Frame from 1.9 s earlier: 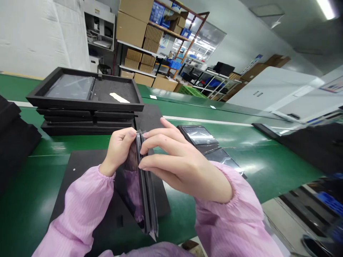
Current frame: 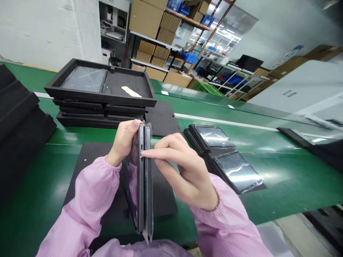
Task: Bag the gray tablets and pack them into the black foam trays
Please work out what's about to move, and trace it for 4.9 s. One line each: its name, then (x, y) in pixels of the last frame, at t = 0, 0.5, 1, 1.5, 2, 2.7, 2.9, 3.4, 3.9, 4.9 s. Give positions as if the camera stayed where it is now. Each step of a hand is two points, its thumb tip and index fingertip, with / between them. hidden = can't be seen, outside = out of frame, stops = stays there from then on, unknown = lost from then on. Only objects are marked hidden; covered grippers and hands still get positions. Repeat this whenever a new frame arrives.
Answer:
pair of gray tablets in clear plastic: (139, 180) (144, 184) (148, 185) (154, 173) (161, 192) (160, 203) (160, 201) (158, 191) (158, 181) (164, 193)
left hand: (140, 117)/(139, 139) (144, 120)/(140, 141) (150, 125)/(143, 144) (152, 122)/(145, 139) (173, 143)/(168, 151) (179, 154)/(171, 160) (176, 149)/(167, 156) (169, 136)/(162, 146) (167, 132)/(159, 142) (172, 141)/(168, 148)
right hand: (159, 156)/(141, 157) (163, 157)/(145, 163) (157, 167)/(151, 173) (170, 158)/(173, 128) (176, 190)/(189, 135) (178, 192)/(192, 141) (173, 184)/(186, 138) (170, 173)/(180, 133) (172, 164)/(177, 129) (176, 175)/(178, 140)

